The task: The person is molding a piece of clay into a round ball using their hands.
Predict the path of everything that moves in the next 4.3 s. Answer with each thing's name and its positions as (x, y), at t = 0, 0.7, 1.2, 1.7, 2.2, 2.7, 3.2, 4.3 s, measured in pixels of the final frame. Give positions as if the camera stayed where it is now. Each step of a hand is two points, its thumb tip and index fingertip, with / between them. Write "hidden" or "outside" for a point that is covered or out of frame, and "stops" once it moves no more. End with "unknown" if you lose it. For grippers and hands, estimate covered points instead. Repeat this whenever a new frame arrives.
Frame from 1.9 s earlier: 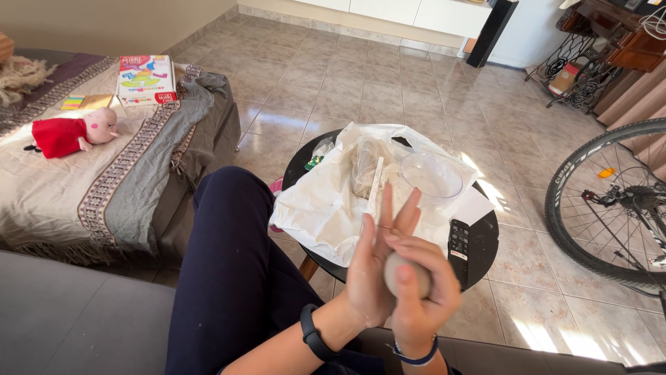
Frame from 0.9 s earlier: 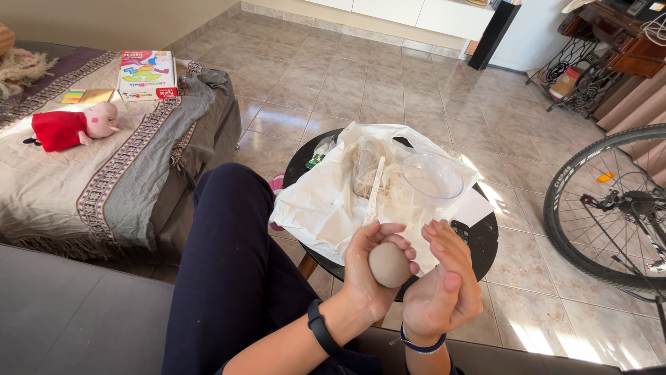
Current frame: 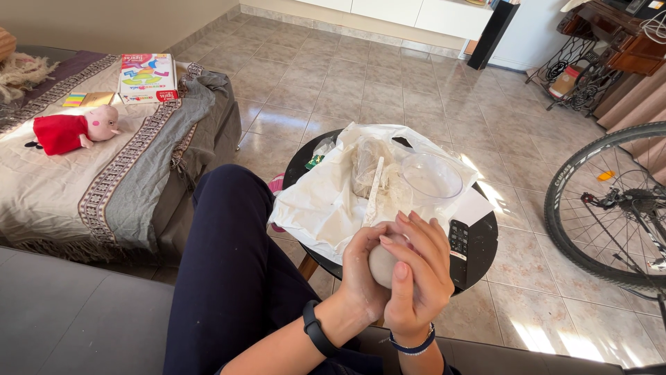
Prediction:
gray clay ball: (389, 265) (400, 272) (407, 273) (393, 262) (366, 252) (383, 260) (401, 253) (382, 260)
left hand: (379, 228)/(400, 229) (375, 217)/(401, 192) (374, 218)/(410, 200) (374, 225)/(412, 219) (347, 214)/(370, 217) (377, 246)/(407, 231) (371, 247)/(397, 240) (368, 225)/(390, 226)
right hand: (400, 262)/(386, 237) (405, 248)/(392, 250) (413, 247)/(397, 256) (407, 240)/(391, 221) (432, 270)/(406, 227) (401, 229)/(372, 210) (417, 225)/(400, 223) (453, 246)/(432, 243)

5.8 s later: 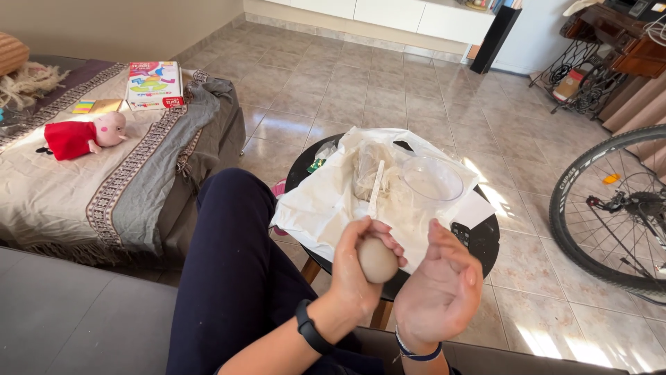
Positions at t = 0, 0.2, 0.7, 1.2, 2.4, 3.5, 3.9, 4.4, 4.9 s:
gray clay ball: (377, 260) (371, 256) (416, 268) (447, 267) (395, 287) (373, 251) (365, 245) (385, 239) (416, 250)
left hand: (362, 219)/(382, 228) (360, 219)/(385, 230) (364, 240)/(400, 243) (351, 216)/(386, 213) (383, 285)/(413, 260) (354, 216)/(378, 220) (346, 208)/(370, 196) (343, 224)/(353, 178) (355, 219)/(366, 186)
right hand: (466, 270)/(439, 251) (435, 245)/(409, 217) (436, 233)/(425, 242) (483, 241)/(463, 258) (423, 244)/(398, 238) (494, 263)/(431, 232) (406, 255)/(381, 222) (406, 220)/(388, 207) (443, 220)/(424, 211)

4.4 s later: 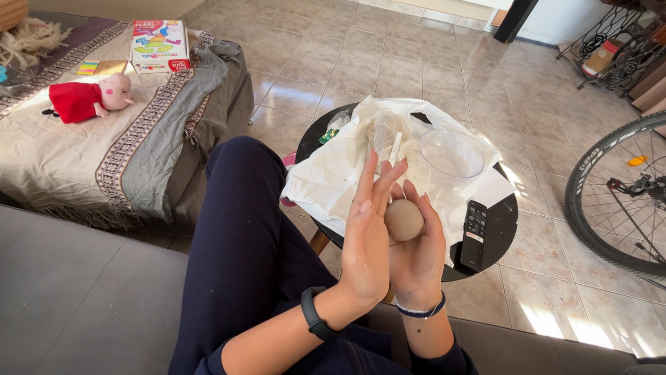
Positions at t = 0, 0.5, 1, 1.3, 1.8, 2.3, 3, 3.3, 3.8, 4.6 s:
gray clay ball: (404, 220) (433, 231) (395, 233) (383, 219) (419, 240) (384, 224) (384, 233) (388, 241) (387, 238) (417, 222)
left hand: (362, 202)/(373, 153) (373, 197)/(384, 162) (371, 201)/(403, 200) (375, 185)/(394, 185) (371, 204)/(401, 201) (360, 191)/(388, 199) (378, 211)/(398, 221) (386, 226)/(403, 231) (382, 221)/(399, 228) (335, 187)/(379, 169)
right hand: (425, 200)/(406, 186) (463, 201)/(445, 191) (487, 231)/(450, 199) (477, 241)/(459, 206) (440, 211)/(427, 214) (470, 218)/(452, 198) (394, 206)/(365, 189) (389, 209)/(366, 196) (367, 228)/(365, 216) (430, 198)/(418, 201)

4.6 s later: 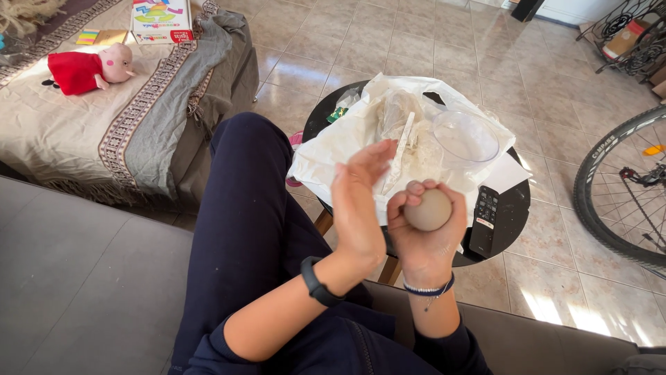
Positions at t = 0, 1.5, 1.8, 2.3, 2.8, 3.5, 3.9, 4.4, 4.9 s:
gray clay ball: (428, 209) (444, 211) (414, 215) (390, 202) (430, 222) (407, 215) (416, 217) (392, 215) (416, 230)
left hand: (345, 170)/(392, 152) (377, 175)/(414, 163) (372, 175)/(411, 167) (370, 161)/(402, 166) (388, 156)/(461, 163) (368, 163)/(394, 131) (365, 175)/(398, 155) (377, 175)/(389, 192) (381, 183)/(404, 146)
right hand: (442, 185)/(430, 187) (472, 188)/(449, 195) (467, 201)/(442, 174) (427, 238)/(422, 201) (429, 214)/(420, 215) (415, 202)/(398, 184) (429, 192)/(410, 205) (453, 226)/(425, 202) (434, 219)/(414, 209)

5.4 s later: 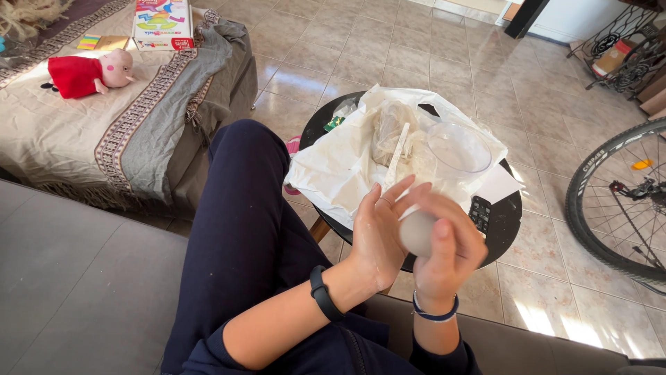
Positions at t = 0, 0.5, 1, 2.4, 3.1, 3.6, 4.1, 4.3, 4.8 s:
gray clay ball: (421, 232) (391, 226) (420, 227) (430, 224) (400, 228) (419, 228) (439, 228) (403, 223) (400, 220)
left hand: (376, 183)/(415, 175) (387, 186)/(410, 201) (372, 188)/(419, 186) (400, 192)/(409, 156) (387, 187)/(409, 196) (458, 238)/(469, 216) (384, 189)/(424, 181) (390, 191)/(422, 191) (392, 184)/(406, 202)
right hand: (449, 214)/(427, 208) (450, 221)/(434, 194) (439, 203)/(425, 198) (467, 202)/(444, 203) (462, 242)/(442, 216) (448, 203)/(414, 171) (497, 207)/(471, 187) (493, 233)/(473, 203) (476, 219)/(460, 183)

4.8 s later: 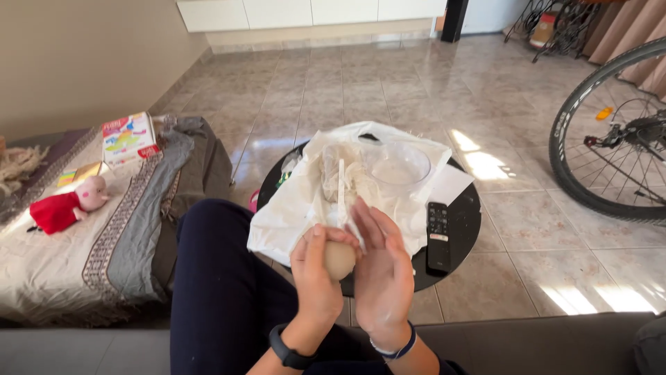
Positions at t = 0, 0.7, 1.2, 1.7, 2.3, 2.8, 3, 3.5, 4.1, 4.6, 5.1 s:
gray clay ball: (336, 258) (405, 266) (385, 267) (392, 273) (380, 274) (388, 272) (392, 264) (366, 257) (372, 265) (365, 266) (331, 259)
left hand: (317, 227)/(337, 239) (386, 286)/(381, 225) (401, 298)/(387, 240) (402, 310)/(400, 250) (374, 267)/(377, 237) (274, 229)/(319, 197) (283, 229)/(336, 202) (327, 259)/(352, 200) (379, 263)/(367, 212) (372, 263)/(356, 214) (313, 247)/(324, 210)
right hand: (393, 237)/(373, 207) (444, 252)/(412, 253) (444, 247)/(421, 207) (416, 234)/(387, 219) (392, 239)/(374, 226) (410, 225)/(404, 254) (416, 220)/(408, 249) (419, 247)/(391, 229) (422, 260)/(393, 242) (386, 249)/(402, 227) (348, 267)/(357, 223)

